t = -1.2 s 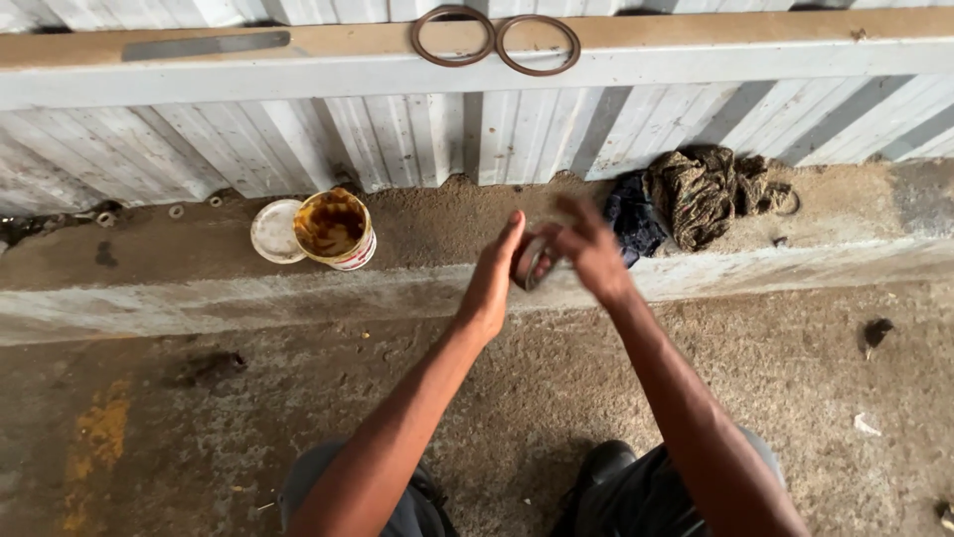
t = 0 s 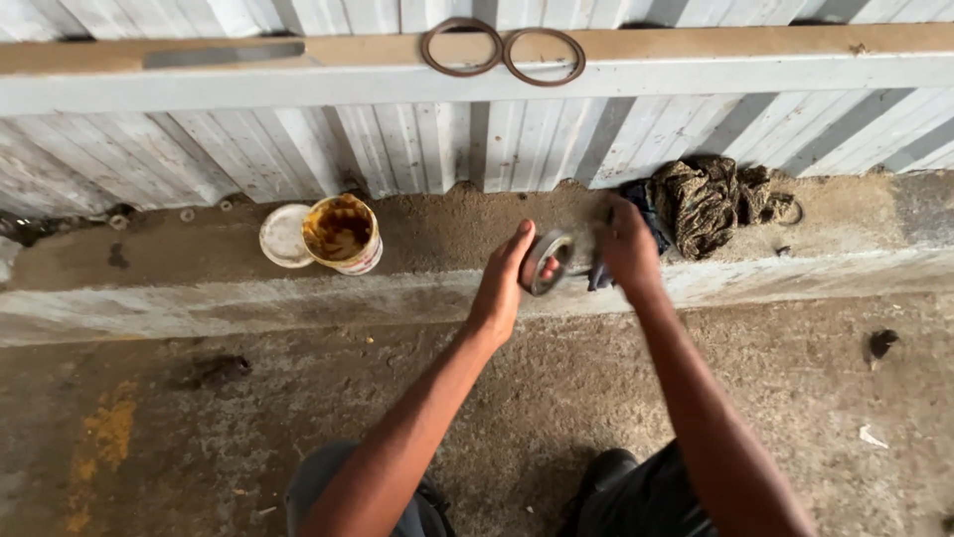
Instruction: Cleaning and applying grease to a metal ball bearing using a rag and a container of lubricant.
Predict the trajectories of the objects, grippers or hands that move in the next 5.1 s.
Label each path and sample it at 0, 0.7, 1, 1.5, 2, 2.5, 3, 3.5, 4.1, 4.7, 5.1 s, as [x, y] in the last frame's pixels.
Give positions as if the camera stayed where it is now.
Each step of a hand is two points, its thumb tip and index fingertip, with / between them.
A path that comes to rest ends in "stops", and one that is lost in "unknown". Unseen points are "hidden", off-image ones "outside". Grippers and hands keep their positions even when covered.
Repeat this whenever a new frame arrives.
metal ball bearing: [547, 263] [542, 260] [547, 260] [544, 264] [543, 264] [535, 263] [540, 265] [541, 246] [518, 235] [526, 246] [533, 273]
left hand: [523, 228]/[554, 251] [523, 227]/[556, 250] [509, 220]/[548, 242] [507, 223]/[547, 245] [506, 226]/[543, 246] [504, 229]/[536, 251] [499, 225]/[532, 246] [492, 217]/[530, 227] [459, 212]/[526, 206] [483, 215]/[515, 239] [517, 227]/[534, 252]
right hand: [596, 222]/[592, 212] [563, 234]/[570, 228] [630, 200]/[611, 204] [621, 191]/[580, 207] [605, 204]/[569, 223] [609, 211]/[559, 248] [637, 200]/[596, 208] [582, 232]/[566, 225] [560, 241]/[554, 233] [568, 240]/[554, 231] [564, 250]/[549, 239]

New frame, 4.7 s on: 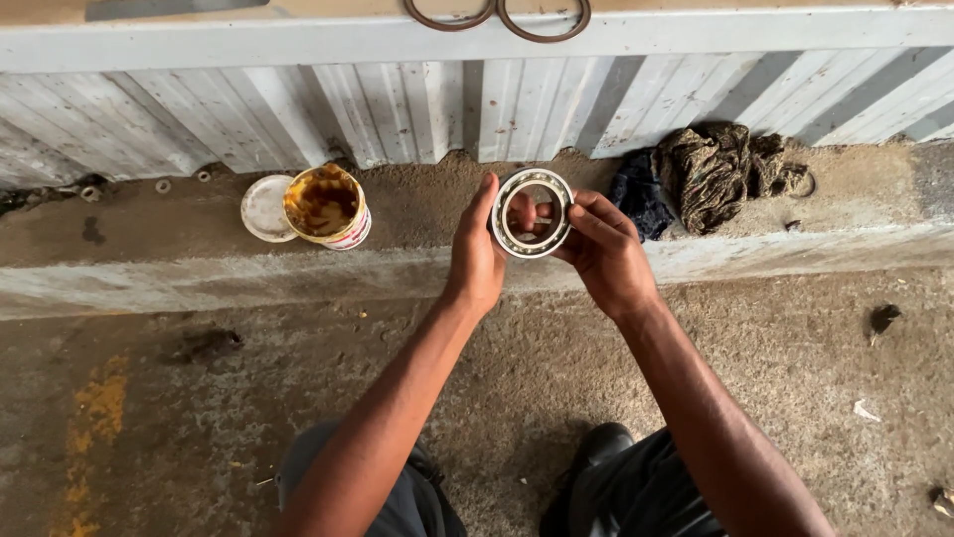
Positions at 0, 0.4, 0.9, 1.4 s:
metal ball bearing: [532, 213] [539, 243] [530, 249] [506, 227]
left hand: [487, 179]/[521, 206] [524, 192]/[540, 220] [519, 197]/[519, 218] [475, 184]/[489, 202]
right hand: [578, 208]/[562, 198] [572, 219]/[556, 206] [585, 235]/[544, 214] [572, 237]/[531, 205]

